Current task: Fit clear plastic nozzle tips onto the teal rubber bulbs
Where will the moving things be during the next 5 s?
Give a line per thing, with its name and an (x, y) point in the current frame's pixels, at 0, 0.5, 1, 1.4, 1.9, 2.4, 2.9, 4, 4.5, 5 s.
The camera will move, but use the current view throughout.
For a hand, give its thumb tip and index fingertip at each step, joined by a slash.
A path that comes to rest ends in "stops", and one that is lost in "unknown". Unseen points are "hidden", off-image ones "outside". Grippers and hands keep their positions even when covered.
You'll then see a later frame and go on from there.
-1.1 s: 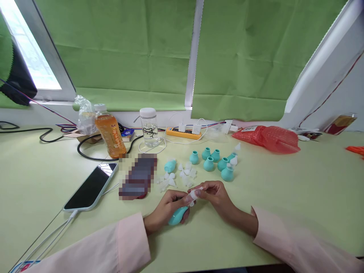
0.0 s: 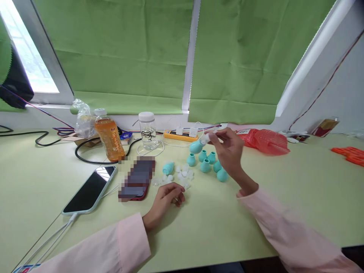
teal rubber bulb: (196, 147) (180, 159) stops
translucent pointed nozzle tip: (208, 136) (181, 148) stops
clear plastic nozzle connector: hidden hidden hidden (191, 183) (192, 185) (191, 196) (191, 196) (189, 194) (189, 196) (184, 187)
left hand: (183, 188)/(185, 192) (187, 202)/(192, 207) (185, 206)/(188, 204) (183, 194)/(185, 187) (180, 186)/(181, 188) (187, 191)/(189, 193) (187, 193)/(192, 193) (191, 198)/(193, 190) (192, 201)/(195, 192) (186, 191)/(189, 183)
right hand: (211, 134)/(213, 137) (178, 146)/(179, 147) (181, 186)/(180, 179) (193, 184)/(190, 181) (193, 188)/(192, 183) (191, 200)/(189, 194) (191, 203)/(188, 196) (192, 194)/(189, 192) (192, 196)/(187, 195) (201, 174)/(197, 164)

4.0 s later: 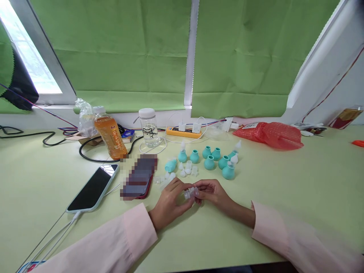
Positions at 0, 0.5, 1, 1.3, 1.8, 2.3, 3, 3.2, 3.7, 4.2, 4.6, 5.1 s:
teal rubber bulb: (209, 163) (209, 163) (209, 163) (209, 166) (206, 170) (199, 182) (207, 193) (206, 193) (205, 195) (205, 192) (212, 180) (213, 183)
clear plastic nozzle connector: (192, 193) (191, 194) (186, 185) (184, 183) (186, 183) (186, 186) (191, 190) (191, 192) (191, 196) (190, 191) (203, 176) (203, 181)
left hand: (194, 197)/(196, 188) (194, 200)/(197, 191) (188, 189)/(191, 181) (186, 188)/(189, 177) (188, 189)/(188, 181) (190, 191)/(189, 182) (192, 194)/(190, 186) (193, 195)/(192, 189) (194, 200)/(194, 194) (194, 198)/(194, 185) (184, 188)/(193, 179) (172, 187)/(176, 186)
right hand: (194, 193)/(191, 191) (194, 195)/(189, 193) (205, 172)/(199, 160) (209, 171)/(201, 162) (206, 174)/(204, 166) (198, 187)/(193, 176) (201, 195)/(198, 190) (200, 196)/(198, 192) (197, 206)/(197, 196) (195, 202)/(195, 192) (203, 182)/(203, 181) (203, 187)/(204, 187)

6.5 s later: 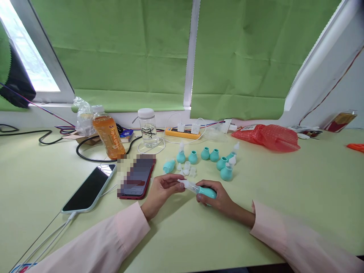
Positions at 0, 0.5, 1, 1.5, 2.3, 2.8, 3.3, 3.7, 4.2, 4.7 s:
teal rubber bulb: (208, 193) (209, 194) (209, 197) (210, 197) (210, 195) (208, 194) (214, 180) (210, 160) (202, 165) (203, 165)
clear plastic nozzle connector: (195, 188) (194, 189) (195, 194) (196, 194) (196, 192) (195, 189) (202, 170) (205, 151) (203, 158) (204, 158)
translucent pointed nozzle tip: (185, 184) (186, 187) (187, 194) (188, 194) (188, 192) (186, 188) (196, 164) (203, 145) (203, 152) (205, 152)
left hand: (185, 185)/(185, 178) (188, 190)/(188, 185) (188, 198)/(187, 199) (188, 199)/(187, 197) (191, 197)/(189, 194) (189, 196)/(188, 188) (177, 173)/(177, 163) (172, 182)/(171, 177) (170, 180)/(174, 178) (172, 177)/(170, 179)
right hand: (197, 196)/(196, 193) (199, 197)/(195, 189) (203, 201)/(197, 192) (203, 202)/(197, 193) (200, 199)/(195, 185) (199, 197)/(194, 184) (205, 175)/(203, 169) (204, 156)/(210, 153) (201, 162)/(205, 151) (199, 170)/(198, 161)

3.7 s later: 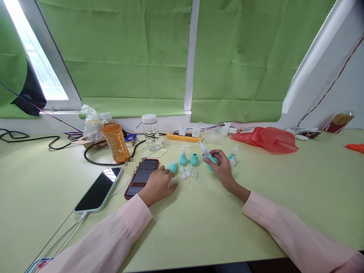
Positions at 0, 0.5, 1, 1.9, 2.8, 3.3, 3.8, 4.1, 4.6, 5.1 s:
teal rubber bulb: (210, 162) (204, 166) stops
translucent pointed nozzle tip: (203, 147) (204, 154) stops
clear plastic nozzle connector: hidden hidden hidden (198, 181) (194, 187) stops
left hand: (176, 183)/(174, 179) (173, 181)/(177, 179) (175, 179)/(173, 181) (191, 198)/(197, 193) (188, 190)/(188, 189) (190, 193)/(193, 192) (189, 194)/(191, 192) (189, 195)/(191, 194) (189, 194)/(195, 189) (187, 195)/(194, 188)
right hand: (205, 158)/(210, 155) (203, 163)/(206, 153) (201, 171)/(199, 162) (196, 185)/(193, 180) (196, 188)/(191, 181) (195, 186)/(192, 183) (195, 186)/(199, 189) (195, 186)/(199, 190) (196, 183)/(195, 186) (196, 182)/(195, 185)

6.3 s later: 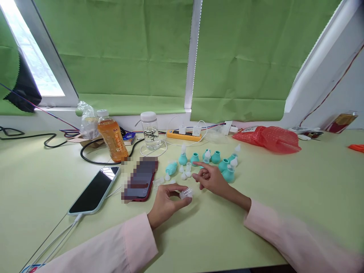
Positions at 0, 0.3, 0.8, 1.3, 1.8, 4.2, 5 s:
teal rubber bulb: (171, 168) (171, 168) (170, 168) (203, 181) (201, 187) hidden (208, 191)
clear plastic nozzle connector: (187, 194) (187, 194) (185, 195) (185, 190) (183, 188) (194, 202) (203, 179)
left hand: (192, 199)/(190, 191) (192, 201)/(193, 188) (192, 194)/(192, 192) (193, 197)/(191, 188) (187, 193)/(189, 181) (198, 210)/(202, 196) (174, 185)/(176, 180)
right hand: (193, 176)/(191, 164) (186, 171)/(184, 161) (175, 172)/(172, 167) (203, 192)/(205, 175) (204, 197)/(201, 182) unknown

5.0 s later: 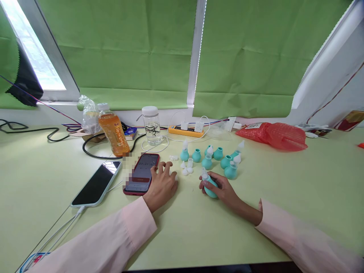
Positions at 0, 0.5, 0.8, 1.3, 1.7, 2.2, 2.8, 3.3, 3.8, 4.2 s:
teal rubber bulb: (210, 187) (211, 192) (211, 197) (211, 200) (210, 199) (210, 174) (207, 171) stops
clear plastic nozzle connector: (205, 175) (197, 190) (197, 196) (197, 198) (197, 197) (209, 164) stops
translucent pointed nozzle tip: hidden (187, 186) (189, 193) (189, 195) (188, 194) (208, 157) (211, 158) stops
clear plastic nozzle connector: hidden hidden hidden hidden hidden hidden hidden (162, 178) (184, 179) (191, 195)
left hand: (176, 180)/(177, 175) (193, 194)/(194, 184) (193, 200)/(194, 196) (195, 203)/(194, 200) (196, 201)/(197, 194) (172, 168)/(172, 163) (171, 173)/(174, 167) (165, 182)/(160, 177) (189, 184)/(186, 178) (193, 187)/(194, 188)
right hand: (204, 182)/(201, 182) (200, 198)/(196, 190) (202, 203)/(198, 198) (203, 206)/(200, 202) (201, 205)/(197, 199) (209, 167)/(210, 165) (210, 176)/(215, 163) (195, 192)/(193, 194) (197, 190)/(194, 189) (196, 194)/(193, 192)

